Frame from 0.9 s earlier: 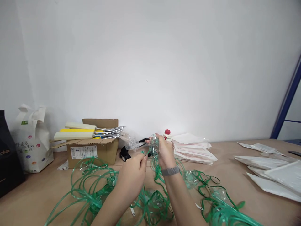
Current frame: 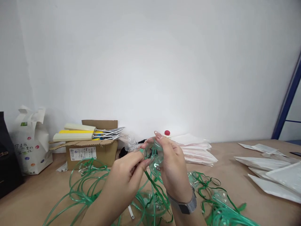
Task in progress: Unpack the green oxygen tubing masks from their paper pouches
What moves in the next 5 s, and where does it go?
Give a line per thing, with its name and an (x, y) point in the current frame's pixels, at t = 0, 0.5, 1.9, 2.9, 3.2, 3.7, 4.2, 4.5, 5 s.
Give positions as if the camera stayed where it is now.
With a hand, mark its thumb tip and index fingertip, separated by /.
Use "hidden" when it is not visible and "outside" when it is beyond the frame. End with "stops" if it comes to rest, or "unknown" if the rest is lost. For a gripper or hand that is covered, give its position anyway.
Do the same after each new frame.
clear oxygen mask: (156, 156) (154, 154) (126, 156) (172, 138) (158, 144) (146, 145) (131, 152) (131, 152) (135, 156)
green oxygen tubing: (150, 179) (151, 182) (145, 143) (142, 181) (144, 170) (148, 169) (137, 176) (143, 182) (136, 133)
left hand: (145, 158)/(138, 173) (148, 159)/(144, 175) (129, 150)/(126, 154) (149, 162)/(150, 171) (143, 149)/(143, 151) (140, 147)/(142, 153) (123, 143)/(126, 151) (126, 151)/(129, 160) (133, 150)/(134, 162)
right hand: (157, 132)/(147, 138) (159, 132)/(151, 139) (118, 162)/(119, 150) (180, 123)/(172, 128) (161, 128)/(154, 134) (154, 132)/(148, 132) (131, 157)/(129, 146) (133, 164)/(133, 151) (133, 163)/(137, 154)

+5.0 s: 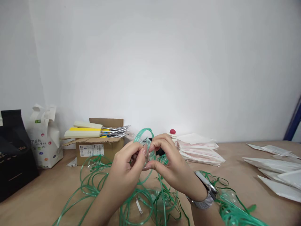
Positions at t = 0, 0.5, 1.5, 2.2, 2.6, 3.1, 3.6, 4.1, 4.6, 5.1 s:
clear oxygen mask: (147, 154) (143, 151) (137, 156) (131, 156) (147, 164) (156, 167) (146, 171) (154, 174) (156, 168) (165, 160)
green oxygen tubing: (147, 131) (151, 177) (143, 141) (130, 140) (152, 185) (154, 135) (153, 135) (159, 151) (155, 170) (162, 174)
metal nose clip: hidden hidden hidden (136, 164) (146, 170) (161, 152) (156, 156) (184, 147) (188, 170) (198, 193)
left hand: (145, 148)/(145, 160) (140, 147)/(135, 160) (142, 150)/(137, 160) (135, 143)/(129, 155) (149, 150)/(145, 164) (153, 147)/(153, 166) (146, 147)/(142, 170) (156, 154)/(151, 171) (153, 154)/(147, 166) (155, 149)/(151, 161)
right hand: (145, 160)/(149, 153) (139, 163)/(146, 152) (132, 168)/(138, 169) (135, 174)/(135, 183) (146, 160)/(152, 172) (167, 143)/(166, 157) (164, 148)/(166, 165) (183, 139)/(179, 156) (185, 169)/(188, 180) (157, 156)/(154, 148)

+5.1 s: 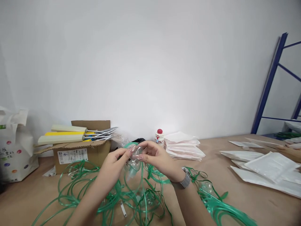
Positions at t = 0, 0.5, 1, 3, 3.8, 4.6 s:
clear oxygen mask: (135, 158) (177, 171) (179, 177) stops
green oxygen tubing: (141, 173) (131, 163) (125, 159) (174, 139) (152, 174) (128, 185)
metal nose clip: (177, 187) (188, 215) stops
left hand: (135, 148)/(132, 160) (130, 150)/(123, 153) (117, 156)/(116, 150) (184, 207)/(174, 173) (123, 145)/(133, 149) (127, 178)/(129, 179)
right hand: (136, 155)/(136, 148) (177, 159)/(177, 159) (176, 143)/(177, 143) (200, 123)/(190, 128) (170, 138)/(168, 147) (128, 171)/(126, 171)

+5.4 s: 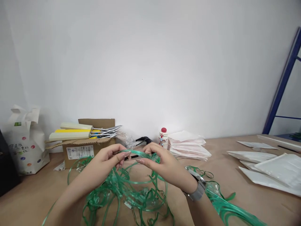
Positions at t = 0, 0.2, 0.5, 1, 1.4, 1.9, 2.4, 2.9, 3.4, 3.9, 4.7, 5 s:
green oxygen tubing: (138, 173) (130, 157) (126, 154) (110, 149) (78, 139) (113, 146) (141, 160) (150, 154) (148, 152) (142, 157) (143, 163) (139, 173)
left hand: (130, 151)/(128, 159) (119, 139)/(119, 147) (119, 136)/(116, 147) (85, 131)/(81, 147) (56, 133)/(38, 145) (96, 132)/(92, 141) (128, 138)/(126, 147) (136, 143)/(134, 143) outside/(163, 197) (119, 147)/(121, 147) (122, 149)/(134, 152) (129, 154)/(134, 166)
right hand: (139, 159)/(145, 159) (141, 157)/(144, 158) (138, 163)/(137, 163) (149, 163)/(131, 168) (140, 154)/(142, 160) (150, 153)/(152, 158) (148, 144)/(141, 149) (167, 130)/(164, 133) (166, 132)/(159, 135) (153, 136)/(149, 139) (145, 145)/(144, 129) (150, 153)/(139, 136)

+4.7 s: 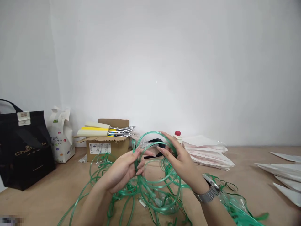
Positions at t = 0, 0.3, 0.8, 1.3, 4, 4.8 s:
green oxygen tubing: (158, 164) (155, 174) (150, 177) (152, 174) outside outside
left hand: (141, 148)/(151, 152) (148, 154)/(152, 166) (148, 156)/(148, 166) (142, 151)/(147, 160) unknown
right hand: (162, 146)/(161, 132) (166, 155)/(156, 137) (154, 161)/(148, 148) (160, 159)/(150, 151) unknown

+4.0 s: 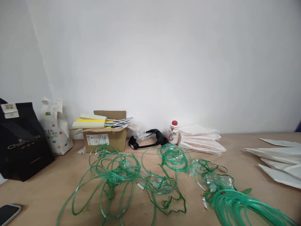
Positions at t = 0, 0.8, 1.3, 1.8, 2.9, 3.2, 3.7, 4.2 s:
clear oxygen mask with green strap: (160, 185) (160, 185) (160, 185) (166, 186) (150, 155) (151, 150) (151, 151) (151, 152)

